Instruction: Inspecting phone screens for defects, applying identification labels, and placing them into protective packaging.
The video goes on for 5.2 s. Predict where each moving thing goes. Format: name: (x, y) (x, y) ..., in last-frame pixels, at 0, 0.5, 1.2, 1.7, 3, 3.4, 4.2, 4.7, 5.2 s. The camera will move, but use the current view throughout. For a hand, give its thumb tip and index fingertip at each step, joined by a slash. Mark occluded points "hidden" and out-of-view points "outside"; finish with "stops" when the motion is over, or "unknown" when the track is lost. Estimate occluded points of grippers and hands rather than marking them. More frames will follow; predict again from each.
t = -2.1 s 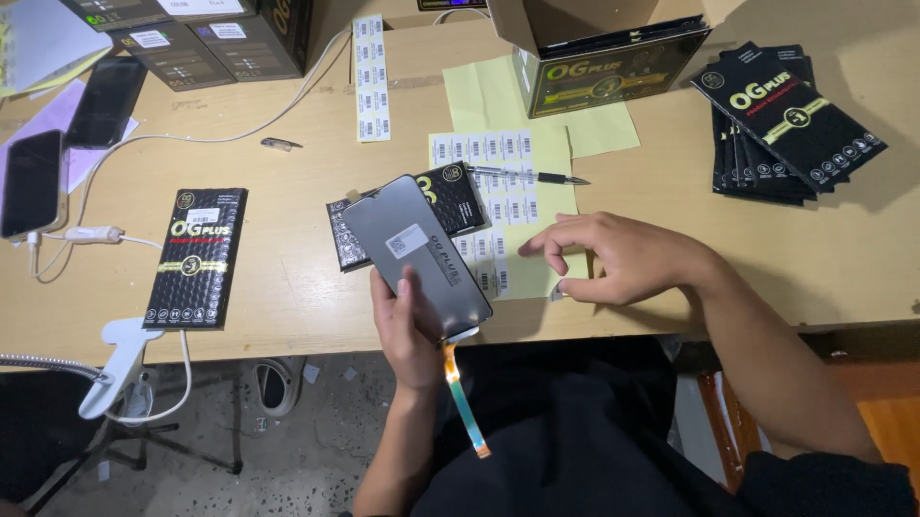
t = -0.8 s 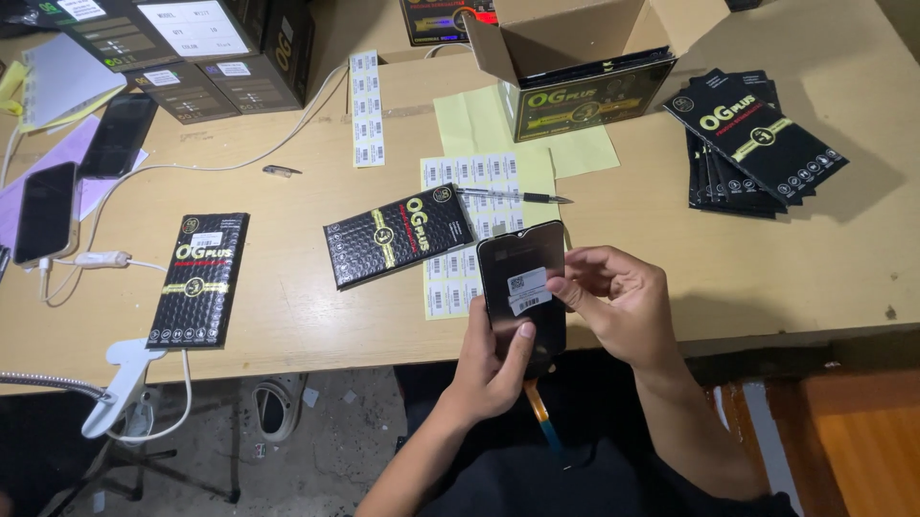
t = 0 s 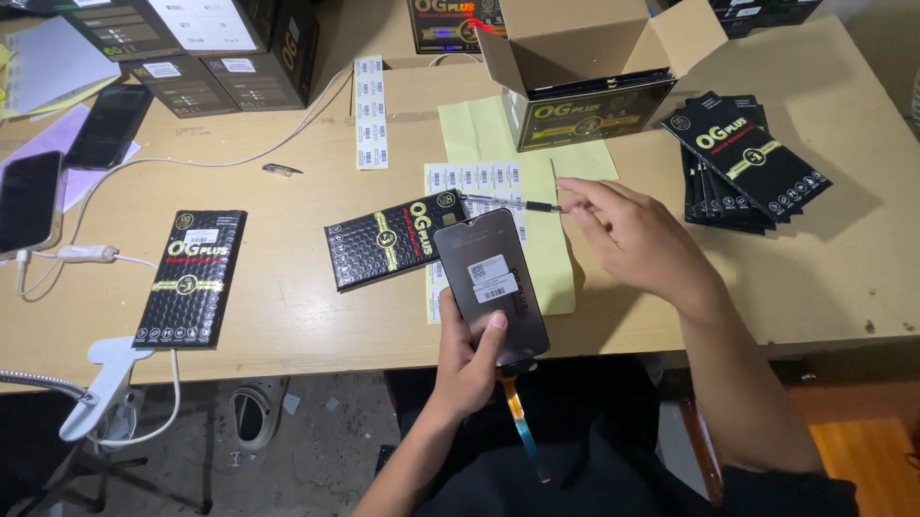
phone screen with flex cable: (492, 290) (499, 292) (497, 292) (495, 294) (495, 296) (496, 297) (529, 305) (584, 292) (641, 233)
black OG Plus bubble sleeve: (398, 240) (398, 240) (398, 240) (398, 240) (398, 240) (398, 240) (398, 240) (402, 232) (472, 259)
clear pen with black grip: (515, 204) (586, 203) (607, 322) (603, 326) (606, 330) (605, 333) (586, 169) stops
small white barcode sticker: (496, 290) (503, 290) (509, 297) (507, 300) (506, 301) (507, 302) (533, 306) (593, 285) (641, 252)
left hand: (498, 309)/(493, 280) (507, 303)/(489, 280) (520, 312)/(484, 264) (518, 319)/(484, 275) (518, 319)/(486, 278) (515, 320)/(488, 288) (531, 317)/(528, 296) (440, 266)/(393, 188) (478, 303)/(476, 217)
right hand: (579, 213)/(562, 183) (572, 216)/(587, 207) (535, 279)/(560, 311) (535, 281)/(560, 317) (535, 284)/(558, 319) (538, 285)/(558, 321) (588, 260)/(595, 207) (635, 259)/(633, 221) (698, 244)/(723, 214)

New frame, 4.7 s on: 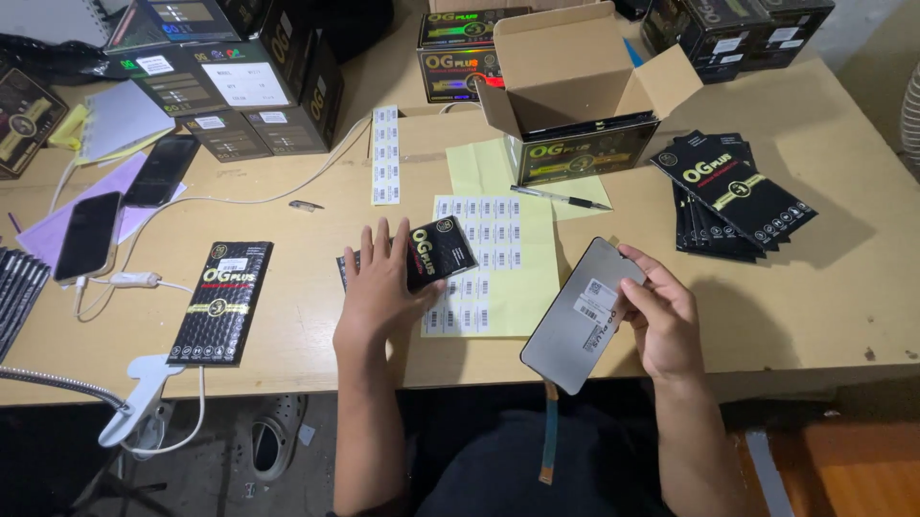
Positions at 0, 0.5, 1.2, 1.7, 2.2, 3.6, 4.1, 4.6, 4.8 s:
phone screen with flex cable: (582, 316) (635, 259) (624, 283) hidden hidden hidden hidden hidden hidden
black OG Plus bubble sleeve: (411, 258) (474, 283) (492, 302) (591, 268) (558, 115) hidden hidden hidden hidden
black OG Plus bubble sleeve: (733, 190) (733, 190) (733, 190) (733, 190) (733, 190) (563, 337) (508, 351) (463, 299) (443, 288)
phone screen with flex cable: hidden hidden hidden hidden hidden hidden hidden (607, 294) (642, 276)
yellow sheet of barcode labels: (490, 266) (490, 266) (490, 266) (490, 266) (463, 255) (458, 239) stops
clear printed protective film: hidden hidden hidden hidden hidden hidden hidden (607, 294) (642, 276)
small white barcode sticker: (591, 309) (635, 277) (626, 295) hidden hidden hidden hidden hidden hidden
left hand: (445, 290)/(405, 220) (480, 324)/(476, 243) (502, 318)/(513, 260) (558, 333)/(523, 268) (540, 317)/(516, 290) (607, 433)/(528, 294) (550, 384)/(573, 340) (519, 324)/(487, 294) (493, 307)/(471, 270)
right hand: (629, 283)/(627, 249) (688, 269)/(712, 241) (667, 296)/(706, 265) (616, 290)/(695, 237) (607, 98)/(567, 99) (585, 360)/(593, 342) (603, 379)/(593, 350) (674, 300)/(662, 310) (720, 277)/(691, 289)

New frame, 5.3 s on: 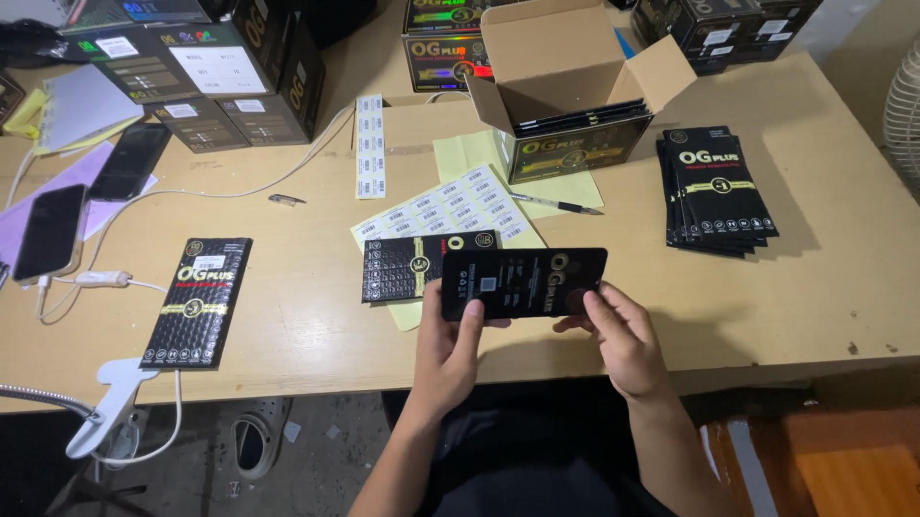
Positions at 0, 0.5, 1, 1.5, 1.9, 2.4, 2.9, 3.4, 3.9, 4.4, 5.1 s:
phone screen with flex cable: (523, 283) (527, 296) (504, 274) (524, 298) (520, 294) (517, 298) (511, 295) (536, 342) (531, 329) (520, 299) (519, 287)
clear printed protective film: (523, 283) (527, 296) (518, 347) (530, 322) (540, 330) (528, 348) (518, 350) (544, 345) (534, 320) (540, 306) (519, 287)
left hand: (474, 305)/(476, 279) (507, 337)/(504, 285) (481, 321)/(473, 306) (495, 347)/(491, 298) (496, 344)/(495, 300) (486, 343)/(475, 296) (478, 347)/(470, 309) (494, 349)/(502, 334) (481, 313)/(504, 315) (466, 304)/(493, 281) (465, 302)/(492, 264)
right hand: (590, 293)/(568, 297) (600, 283)/(601, 279) (578, 382)/(581, 377) (613, 309)/(614, 308) (610, 310)/(616, 308) (608, 333)/(619, 330) (585, 356)/(593, 353) (619, 333)/(624, 332) (624, 299)/(624, 299) (621, 297)/(624, 300) (494, 358)/(487, 319)

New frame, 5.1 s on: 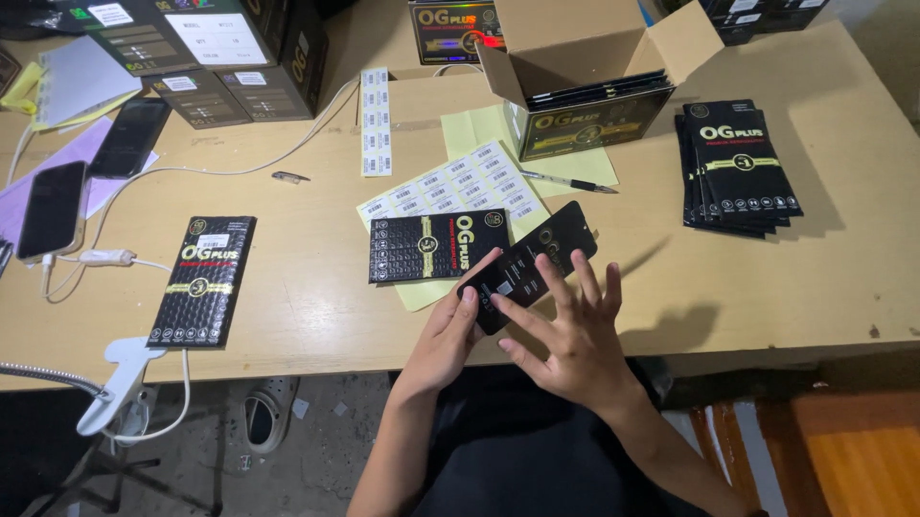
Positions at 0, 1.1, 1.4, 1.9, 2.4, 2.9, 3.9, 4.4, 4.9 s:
phone screen with flex cable: (528, 267) (571, 351) (584, 355) (512, 265) (541, 247) (544, 252) (575, 221) (551, 231) (549, 233)
clear printed protective film: (528, 267) (571, 351) hidden hidden hidden hidden hidden hidden hidden
left hand: (471, 283)/(500, 244) (484, 310)/(544, 320) (477, 326)/(543, 340) (479, 301)/(498, 300) (550, 327)/(553, 338) (538, 324)/(566, 337) (548, 403)/(544, 343) (577, 392)/(577, 376) (559, 404)/(546, 339)
right hand: (500, 340)/(493, 300) (615, 371)/(629, 350) (620, 341)/(630, 340) (538, 323)/(540, 332) (562, 298)/(573, 316) (562, 295)/(576, 318) (594, 266)/(596, 289) (572, 284)/(561, 297) (572, 287)/(564, 303)

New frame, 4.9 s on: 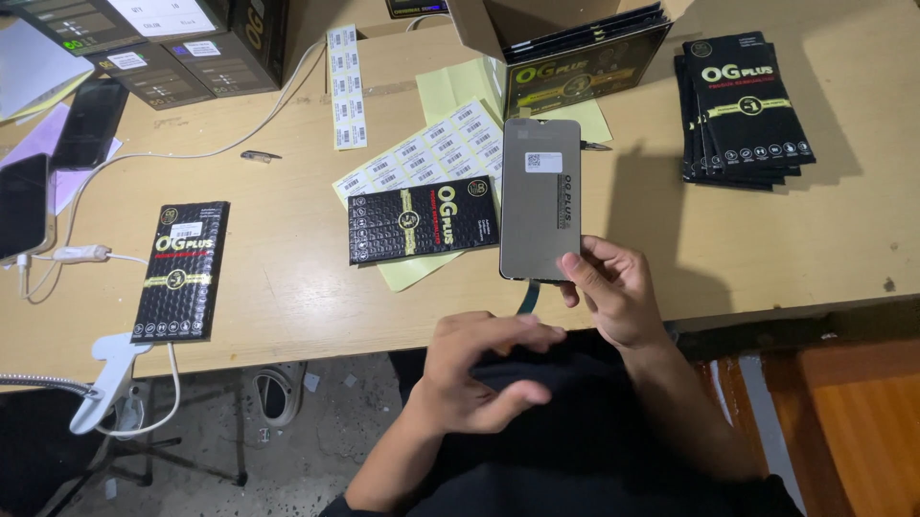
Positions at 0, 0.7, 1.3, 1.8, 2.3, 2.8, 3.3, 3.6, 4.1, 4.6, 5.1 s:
phone screen with flex cable: (540, 200) (417, 235) (395, 227) (389, 236) (408, 233) (413, 233) (411, 233) (412, 236) (484, 251) (491, 248) (516, 269)
yellow sheet of barcode labels: (434, 181) (434, 181) (444, 185) (446, 170) (469, 173) (474, 173) (483, 178) stops
small white barcode sticker: hidden hidden hidden hidden hidden hidden (497, 196) (507, 229) (489, 279) (490, 251) (511, 267)
left hand: (550, 392)/(535, 322) (393, 262)/(414, 235) (387, 265)/(408, 243) (383, 274)/(413, 256) (396, 274)/(399, 242) (400, 269)/(402, 243) (393, 268)/(417, 257) (396, 271)/(417, 260) (453, 287)/(471, 295) (467, 288)/(485, 291) (496, 305)/(500, 307)
right hand: (567, 258)/(560, 274) (513, 248)/(506, 223) (506, 215)/(508, 184) (496, 192)/(505, 175) (497, 199)/(498, 181) (495, 198)/(497, 175) (495, 207)/(500, 199) (514, 246)/(521, 229) (489, 277)/(505, 269) (492, 246)/(513, 245) (510, 264)/(534, 223)

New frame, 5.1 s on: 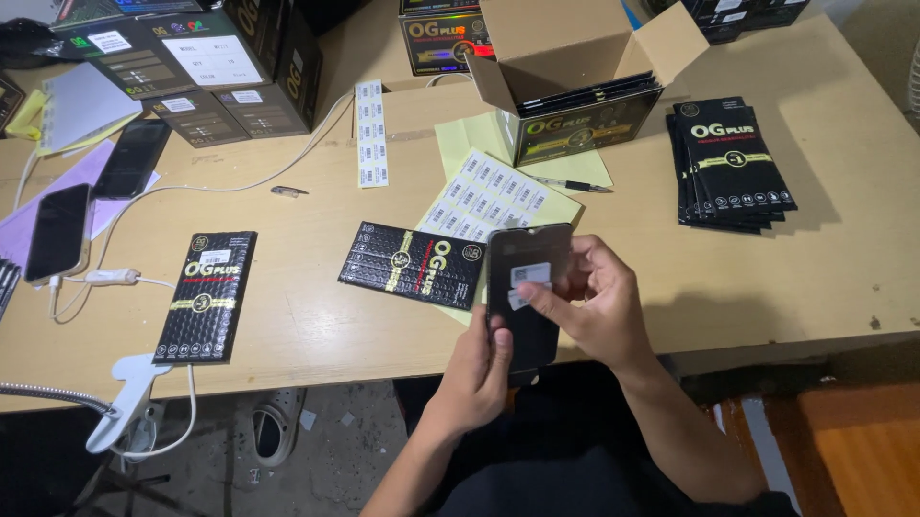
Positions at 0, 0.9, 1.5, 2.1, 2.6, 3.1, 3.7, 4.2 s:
phone screen with flex cable: (528, 297) (495, 288) stops
clear pen with black grip: (569, 184) (560, 184) (632, 319) (594, 322) (595, 323) (600, 322) (598, 324) (594, 327)
small white barcode sticker: (523, 296) (493, 282) (491, 281) (500, 286) stops
left hand: (508, 331)/(512, 334) (491, 294)/(478, 277) (481, 280)/(476, 269) (490, 292)/(486, 273) (497, 299)/(490, 281) stops
right hand: (522, 292)/(544, 255) (586, 197)/(584, 190) (565, 283)/(595, 292) (526, 279)/(548, 309) (532, 275)/(551, 306) stops

